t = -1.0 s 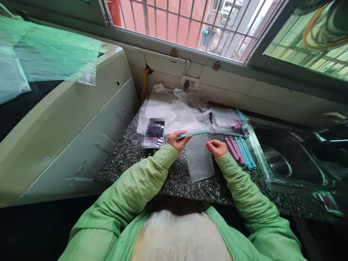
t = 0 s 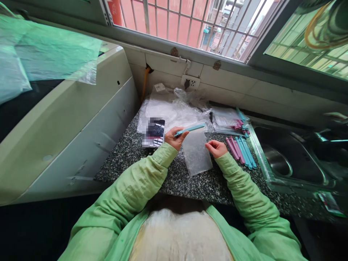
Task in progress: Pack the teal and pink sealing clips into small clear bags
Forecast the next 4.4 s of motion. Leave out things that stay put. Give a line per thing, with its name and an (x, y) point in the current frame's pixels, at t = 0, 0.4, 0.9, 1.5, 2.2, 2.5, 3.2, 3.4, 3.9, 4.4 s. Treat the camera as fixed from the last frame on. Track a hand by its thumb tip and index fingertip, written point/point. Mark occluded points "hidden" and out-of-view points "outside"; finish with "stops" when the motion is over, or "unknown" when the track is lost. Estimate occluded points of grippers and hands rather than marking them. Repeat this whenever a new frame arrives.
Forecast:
clear plastic bag with teal sealing clip: (195, 149) (194, 148) (194, 145) (195, 146) (194, 143) (194, 144) (192, 141) (192, 141) (193, 142) (195, 152)
left hand: (188, 132)/(185, 131) (188, 132)/(185, 131) (186, 131)/(184, 129) (188, 132)/(185, 130) (186, 131)/(184, 129) (185, 130)/(182, 128) (182, 128)/(178, 126) (182, 128)/(177, 126) (183, 128)/(178, 127) (189, 131)/(182, 134)
right hand: (205, 144)/(206, 148) (204, 144)/(205, 148) (204, 146)/(206, 150) (205, 146)/(207, 151) (206, 148)/(207, 150) (206, 147)/(208, 150) (206, 152)/(207, 153) (205, 152)/(207, 154) (206, 156)/(209, 157) (209, 150)/(209, 147)

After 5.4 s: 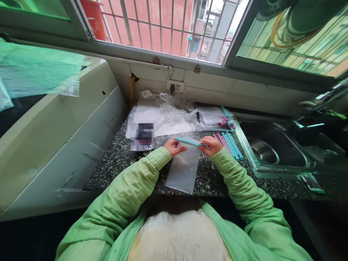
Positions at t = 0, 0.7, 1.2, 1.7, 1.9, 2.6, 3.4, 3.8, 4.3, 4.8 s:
clear plastic bag with teal sealing clip: (184, 165) (215, 112) (213, 111) (210, 113) (208, 113) (213, 116) stops
small clear zip bag: hidden hidden hidden hidden hidden (181, 99) (187, 96) (190, 130) (185, 147) (181, 148)
left hand: (188, 148)/(184, 146) (201, 118)/(200, 120) (203, 111)/(203, 113) (200, 113)/(200, 116) (194, 111)/(193, 113) (163, 98)/(161, 96) (161, 98)/(158, 93) (182, 126)/(182, 130) (182, 137)/(178, 142) (178, 134)/(174, 139)
right hand: (198, 146)/(198, 146) (232, 111)/(233, 112) (226, 110)/(227, 110) unknown

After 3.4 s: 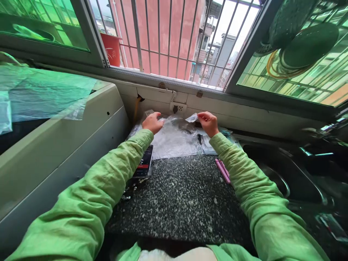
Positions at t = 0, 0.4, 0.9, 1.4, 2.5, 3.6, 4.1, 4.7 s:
small clear zip bag: (189, 120) (192, 156) (185, 176) (180, 177) (182, 188) (193, 171) (195, 175) (194, 179)
left hand: (163, 120)/(161, 115) (183, 151)/(183, 155) (182, 163)/(178, 168) (179, 160)/(173, 165) (184, 171)/(181, 175) (184, 172)/(181, 176) (187, 176)/(184, 180) (188, 180)/(185, 184)
right hand: (198, 116)/(196, 116) (205, 160)/(201, 159) (196, 184)/(191, 183) (193, 191)/(188, 190) (188, 176)/(189, 178) (204, 165)/(205, 168) (204, 165)/(204, 167) (203, 166)/(202, 165)

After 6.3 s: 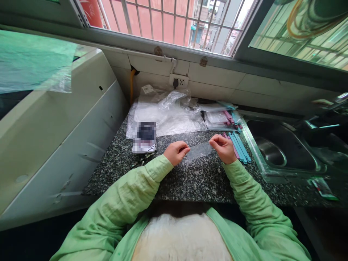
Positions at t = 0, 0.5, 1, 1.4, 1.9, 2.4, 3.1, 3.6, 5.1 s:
small clear zip bag: (199, 151) (202, 145) (200, 142) (199, 141) (192, 142) (188, 143) (196, 137) (197, 137) (192, 151)
right hand: (209, 141)/(211, 144) (215, 137)/(215, 139) (212, 138)/(209, 138) (206, 141)/(204, 139) (203, 142)/(202, 140) (196, 145)/(194, 148) (205, 141)/(205, 144) (208, 142)/(209, 144) (200, 146)/(197, 140)

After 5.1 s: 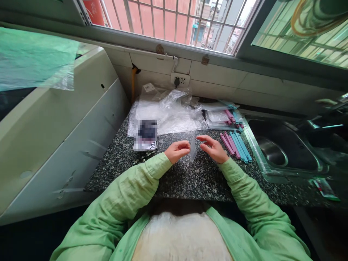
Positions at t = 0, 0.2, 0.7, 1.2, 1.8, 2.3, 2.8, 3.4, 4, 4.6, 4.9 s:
small clear zip bag: (192, 149) (194, 152) (198, 150) (199, 150) (199, 152) (197, 154) (198, 152) (195, 155) (198, 150) (197, 155) (196, 156)
left hand: (192, 150)/(188, 152) (191, 151)/(187, 153) (189, 151)/(188, 153) (191, 154)/(188, 157) (194, 155)/(190, 159) (193, 152)/(189, 156) (194, 151)/(188, 153) (193, 151)/(188, 155) (193, 148)/(188, 151) (194, 151)/(187, 154) (193, 151)/(189, 155)
right hand: (201, 144)/(198, 139) (199, 145)/(196, 143) (203, 143)/(204, 147) (204, 144)/(205, 147) (203, 144)/(205, 148) (201, 147)/(203, 151) (202, 145)/(205, 150) (198, 148)/(200, 152) (206, 143)/(207, 146) (203, 146)/(205, 150) (201, 146)/(203, 150)

